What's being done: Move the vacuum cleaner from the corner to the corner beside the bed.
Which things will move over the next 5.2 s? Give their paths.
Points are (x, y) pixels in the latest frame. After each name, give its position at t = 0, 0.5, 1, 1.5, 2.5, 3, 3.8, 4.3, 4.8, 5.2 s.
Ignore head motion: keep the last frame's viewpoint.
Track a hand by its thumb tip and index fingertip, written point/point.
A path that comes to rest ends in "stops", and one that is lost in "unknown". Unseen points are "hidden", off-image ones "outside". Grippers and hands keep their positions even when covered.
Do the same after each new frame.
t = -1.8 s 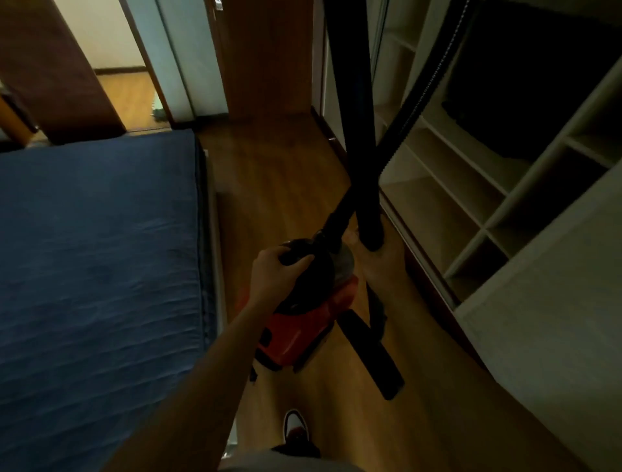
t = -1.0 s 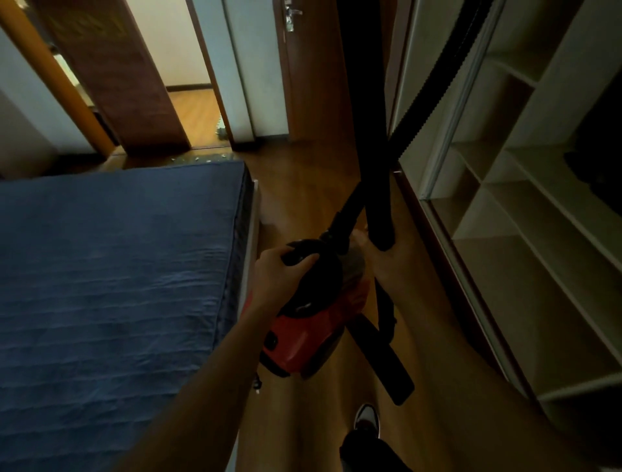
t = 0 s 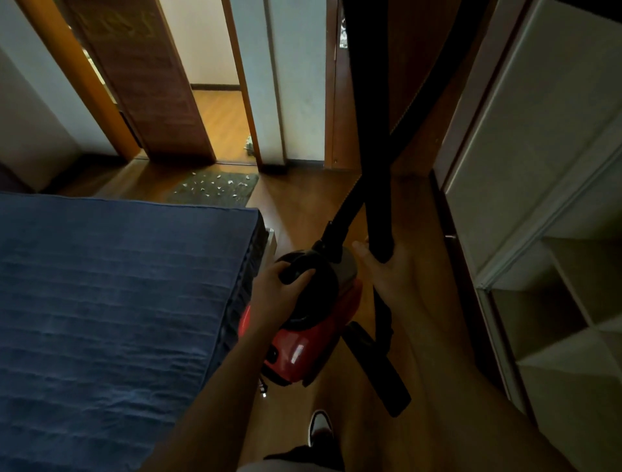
red and black vacuum cleaner body: (301, 319) (305, 217) (327, 141) (313, 118) (231, 83) (197, 72) (105, 76) (62, 81) (22, 75) (9, 74)
black vacuum wand with hose and floor nozzle: (377, 195) (353, 122) (365, 66) (331, 50) (225, 34) (177, 30) (83, 39) (39, 39) (6, 37) outside
black power plug with cord: (263, 389) (273, 266) (316, 165) (302, 143) (231, 97) hidden hidden hidden hidden hidden
left hand: (310, 269)/(303, 273) (307, 181)/(302, 187) (326, 116)/(321, 120) (304, 96)/(298, 101) (221, 69)/(219, 74) (181, 63)/(184, 68) (90, 65)/(91, 70) (44, 69)/(43, 76) (10, 68)/(10, 70) outside
right hand: (354, 244)/(361, 244) (337, 156)/(345, 166) (354, 93)/(359, 92) (327, 73)/(331, 73) (232, 55)/(234, 51) (188, 47)/(192, 47) (97, 54)/(101, 54) (53, 55)/(58, 56) (18, 49)/(23, 52) (6, 52)/(11, 52)

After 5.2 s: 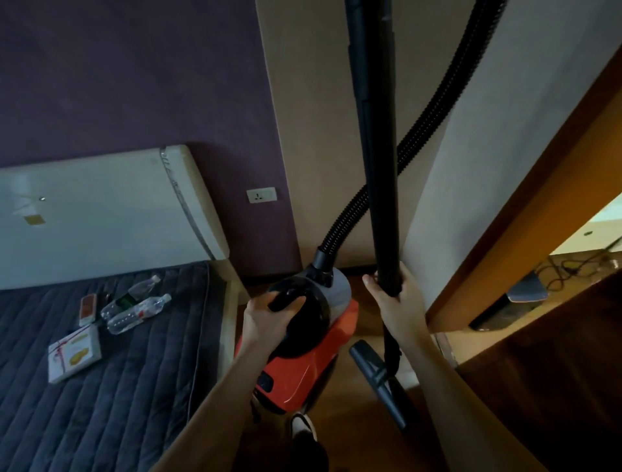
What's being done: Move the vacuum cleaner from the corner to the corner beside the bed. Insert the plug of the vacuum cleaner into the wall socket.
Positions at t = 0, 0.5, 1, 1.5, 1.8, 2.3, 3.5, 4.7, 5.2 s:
red and black vacuum cleaner body: (301, 343) (304, 296) (313, 290) (313, 295) (318, 305) (335, 313) (345, 305) (340, 300) (340, 300)
black vacuum wand with hose and floor nozzle: (385, 224) (376, 184) (391, 182) (395, 197) (391, 228) (390, 250) (399, 251) (373, 274) (373, 274)
left hand: (302, 298)/(296, 303) (311, 249)/(304, 255) (323, 240)/(317, 243) (330, 248)/(325, 249) (336, 270)/(333, 270) (343, 293)/(342, 292) (355, 287)/(351, 287) (327, 289)/(323, 282) (317, 305)/(313, 298)
right hand: (364, 279)/(374, 284) (359, 234)/(368, 242) (372, 223)/(379, 230) (378, 232)/(384, 240) (378, 254)/(382, 259) (378, 265)/(381, 266) (385, 262)/(388, 263) (362, 279)/(373, 273) (333, 294)/(333, 284)

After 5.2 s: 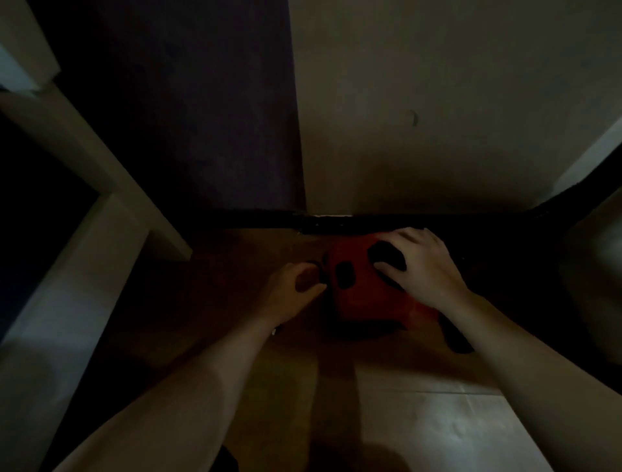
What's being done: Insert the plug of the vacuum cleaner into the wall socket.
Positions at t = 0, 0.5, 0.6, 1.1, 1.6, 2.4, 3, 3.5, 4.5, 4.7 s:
black power plug with cord: (274, 330) (272, 342) (272, 345) (270, 358) (300, 391) (334, 344) (329, 345) (289, 297) (292, 241) (279, 244)
left hand: (323, 286)/(317, 268) (323, 282)/(327, 261) (323, 284)/(326, 265) (322, 297)/(318, 292) (286, 292)/(294, 297) (312, 294)/(315, 282) (295, 268)/(286, 251) (303, 205)/(293, 200) (298, 242)/(294, 253) (301, 248)/(294, 262)
right hand: (376, 262)/(377, 235) (373, 264)/(380, 229) (373, 262)/(380, 229) (373, 255)/(381, 224) (373, 252)/(381, 228) (374, 249)/(382, 226) (373, 251)/(380, 228) (361, 254)/(371, 228) (295, 250)/(291, 251) (335, 250)/(334, 246)

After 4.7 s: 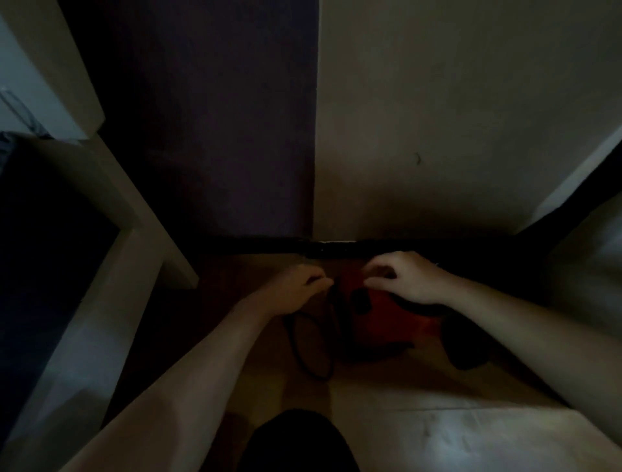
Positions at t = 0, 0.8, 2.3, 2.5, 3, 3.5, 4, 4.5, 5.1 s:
black power plug with cord: (316, 279) hidden (310, 362) stops
left hand: (329, 280)/(321, 293) (345, 304)/(337, 286) (326, 326)/(336, 289) (326, 319)/(319, 275) (327, 339)/(319, 333) (321, 293)/(325, 289) (345, 318)/(330, 327) (324, 331)/(328, 323) (339, 332)/(333, 347)
right hand: (362, 282)/(358, 278) (398, 287)/(394, 271) stops

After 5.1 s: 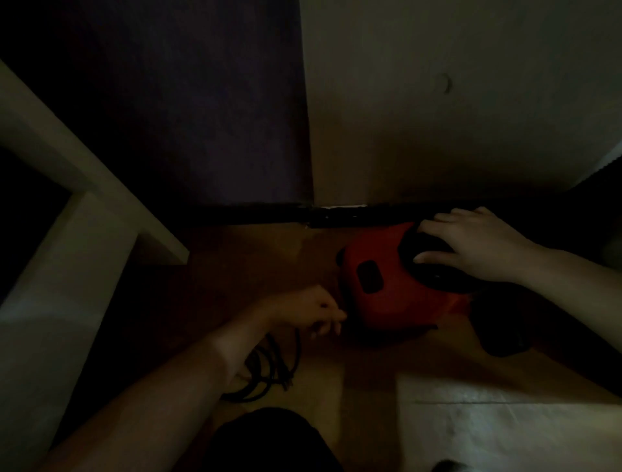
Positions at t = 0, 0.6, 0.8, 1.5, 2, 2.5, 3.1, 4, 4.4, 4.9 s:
black power plug with cord: (284, 376) (284, 376) (284, 376) (284, 376) (221, 324) (125, 201) hidden hidden hidden hidden
left hand: (341, 315)/(333, 332) (323, 241)/(322, 245) (324, 237)/(330, 238) (224, 292)/(230, 289) (246, 324)/(254, 313) (234, 248)/(230, 242) outside outside outside outside
right hand: (418, 260)/(412, 235) (413, 261)/(414, 238) (367, 268)/(360, 214) (323, 247)/(322, 241) (361, 262)/(361, 231) (351, 242)/(352, 218) outside outside outside outside

